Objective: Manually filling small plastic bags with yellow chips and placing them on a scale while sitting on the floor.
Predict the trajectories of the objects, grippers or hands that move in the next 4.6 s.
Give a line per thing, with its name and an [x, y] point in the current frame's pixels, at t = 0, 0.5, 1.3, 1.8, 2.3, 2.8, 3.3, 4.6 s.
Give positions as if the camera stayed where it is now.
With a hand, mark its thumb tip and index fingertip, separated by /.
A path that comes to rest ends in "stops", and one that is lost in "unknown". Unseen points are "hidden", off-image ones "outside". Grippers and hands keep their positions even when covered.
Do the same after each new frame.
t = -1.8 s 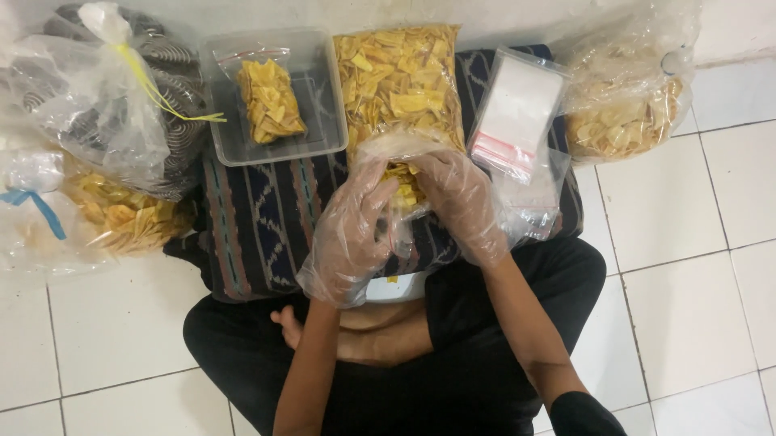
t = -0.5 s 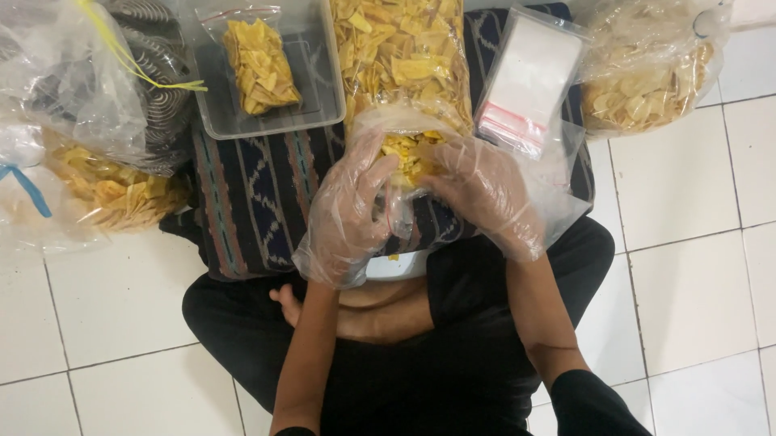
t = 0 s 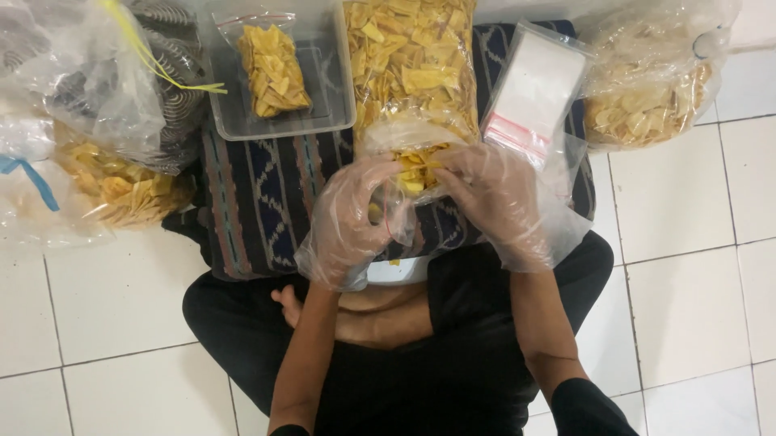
small clear zip bag: [388, 213] [385, 215] [386, 231] [393, 234] [366, 227] [361, 215] [369, 217] [380, 236]
pinch of yellow chips: [430, 163] [407, 209] [385, 231] hidden hidden hidden hidden hidden
pinch of yellow chips: hidden hidden hidden hidden hidden hidden [428, 164] [381, 230]
left hand: [410, 200]/[397, 164] [417, 210]/[391, 159] [418, 248]/[405, 198] [411, 247]/[409, 192] [394, 215]/[384, 188] [384, 201]/[371, 180] [399, 201]/[385, 183] [397, 221]/[387, 193]
right hand: [428, 176]/[440, 169] [408, 206]/[425, 204] [409, 228]/[396, 233] [391, 235]/[391, 235] [443, 197]/[446, 189] [404, 188]/[416, 169] [429, 163]/[437, 164] [398, 236]/[393, 231]

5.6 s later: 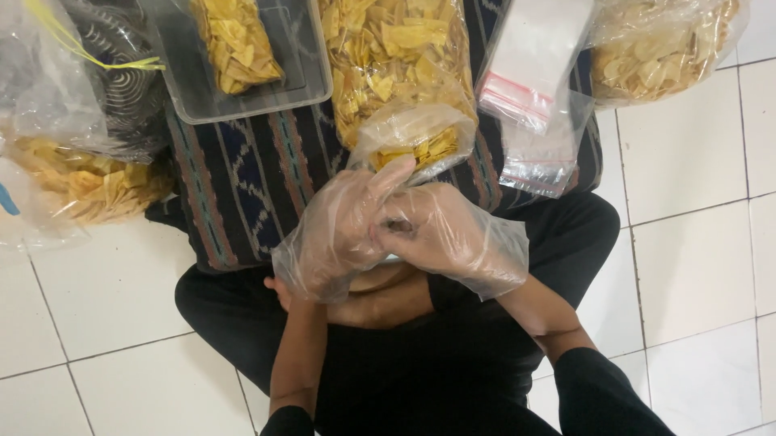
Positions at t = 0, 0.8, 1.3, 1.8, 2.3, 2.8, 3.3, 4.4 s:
small clear zip bag: [386, 228] [370, 220] [324, 199] [320, 199] [366, 203] [378, 203] [379, 200] [371, 199]
left hand: [363, 219]/[353, 197] [392, 209]/[386, 148] [344, 185]/[316, 135] [369, 200]/[311, 137] [391, 205]/[368, 156] [390, 188]/[373, 163] [388, 185]/[373, 159] [389, 185]/[371, 149]
right hand: [369, 232]/[380, 232] [404, 230]/[382, 231] [418, 175]/[423, 177] [379, 151]/[396, 141] [410, 140]/[428, 134] [330, 80]/[338, 23] [383, 94]/[371, 78] [386, 113]/[387, 102]

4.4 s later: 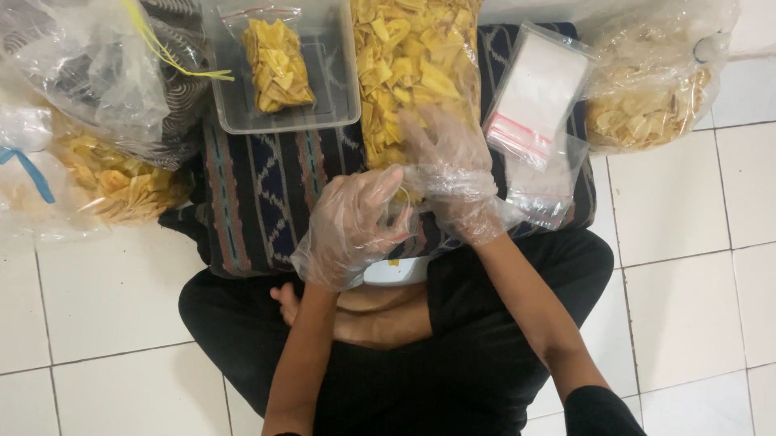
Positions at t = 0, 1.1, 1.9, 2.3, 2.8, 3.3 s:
small clear zip bag: [393, 213] [399, 223] [383, 206] stops
pinch of yellow chips: hidden hidden hidden hidden [438, 159] [422, 189]
left hand: [409, 203]/[398, 169] [406, 211]/[405, 177] [400, 194]/[374, 139] [405, 200]/[378, 141] [406, 201]/[384, 151] [403, 196]/[387, 165]
right hand: [408, 141]/[409, 131] [432, 177]/[431, 176] [432, 184]/[423, 167] [434, 160]/[431, 153] [439, 158]/[446, 148] [429, 184]/[435, 175]

